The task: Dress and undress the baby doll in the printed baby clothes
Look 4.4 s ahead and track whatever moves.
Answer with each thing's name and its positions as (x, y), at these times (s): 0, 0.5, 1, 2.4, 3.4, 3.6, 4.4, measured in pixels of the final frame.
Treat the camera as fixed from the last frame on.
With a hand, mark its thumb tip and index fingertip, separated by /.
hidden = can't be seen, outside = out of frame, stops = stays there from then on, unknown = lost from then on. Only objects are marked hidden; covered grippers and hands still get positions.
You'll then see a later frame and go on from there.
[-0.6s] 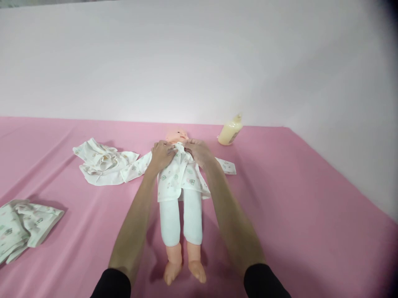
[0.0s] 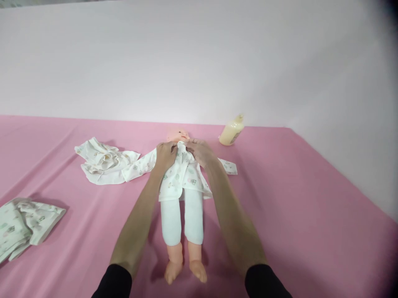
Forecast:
right hand: (182, 143)/(186, 145) (184, 144)/(186, 145) (180, 144)/(185, 147) (181, 148)/(180, 149) stops

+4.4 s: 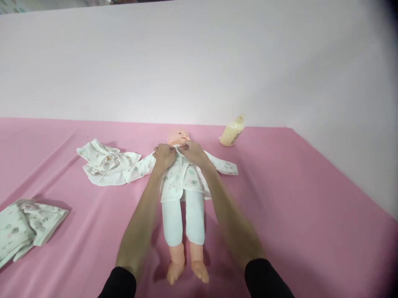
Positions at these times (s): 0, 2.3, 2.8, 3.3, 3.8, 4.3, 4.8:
right hand: (179, 149)/(179, 149) (183, 151)/(178, 154) (184, 151)/(179, 158) (180, 146)/(181, 150) (183, 148)/(183, 149) (194, 157)/(194, 157) (191, 157)/(189, 158)

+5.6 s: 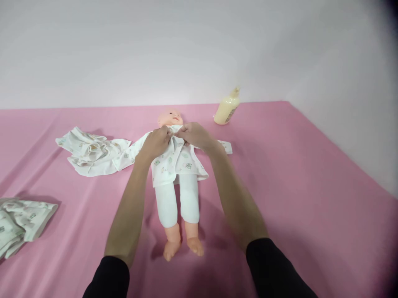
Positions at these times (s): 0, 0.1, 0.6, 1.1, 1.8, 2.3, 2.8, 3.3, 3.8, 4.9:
left hand: (168, 134)/(169, 139) (168, 134)/(168, 139) (170, 135)/(170, 138) (174, 141)/(172, 143) (173, 136)/(170, 142) (174, 138)/(172, 138) (175, 137)/(173, 136) (173, 137)/(171, 138) (169, 142)/(170, 139) (170, 138)/(172, 140)

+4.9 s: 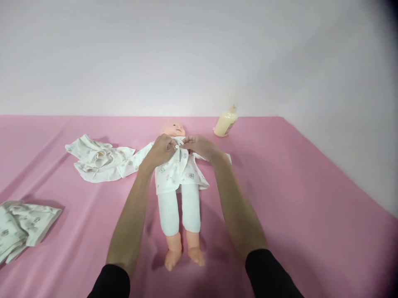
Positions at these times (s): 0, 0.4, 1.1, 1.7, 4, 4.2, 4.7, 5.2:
right hand: (180, 149)/(183, 148) (180, 149)/(181, 146) (183, 147)/(179, 149) (177, 146)/(179, 146) (181, 145)/(180, 148) (180, 145)/(179, 145) (179, 146)/(186, 151) (179, 162)/(184, 160)

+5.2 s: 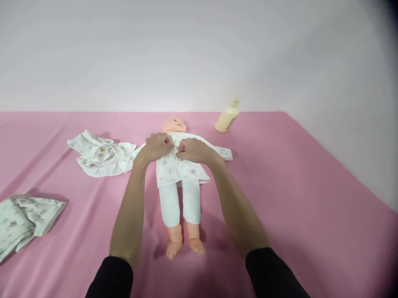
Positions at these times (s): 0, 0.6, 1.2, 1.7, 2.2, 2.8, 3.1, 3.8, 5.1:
left hand: (172, 145)/(170, 148) (184, 175)/(175, 168) (176, 176)/(172, 180) (177, 176)/(175, 175) (175, 166)/(175, 160) (175, 163)/(175, 164) (175, 161)/(177, 162) (177, 156)/(179, 159) (177, 152)/(179, 156)
right hand: (180, 156)/(184, 155) (187, 157)/(188, 155) (189, 165)/(187, 160) (187, 162)/(187, 160) (184, 161)/(190, 163) (184, 159)/(189, 162) (184, 161)/(185, 161) (181, 160)/(185, 158) (183, 155)/(182, 152)

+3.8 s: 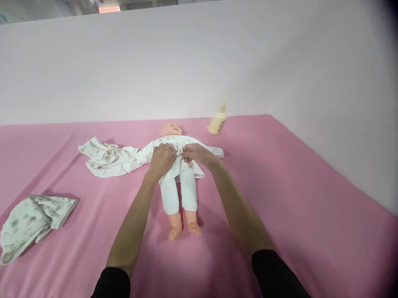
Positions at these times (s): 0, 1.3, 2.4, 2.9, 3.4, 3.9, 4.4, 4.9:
left hand: (175, 155)/(177, 157) (175, 151)/(177, 155) (173, 150)/(176, 154) (176, 150)/(177, 155) (173, 152)/(174, 157) (170, 151)/(172, 157) (170, 150)/(168, 157) (171, 151)/(172, 156)
right hand: (178, 157)/(181, 156) (180, 153)/(179, 150) (179, 148)/(177, 151) (179, 146)/(181, 149) (175, 147)/(175, 148) (175, 150)/(175, 150) stops

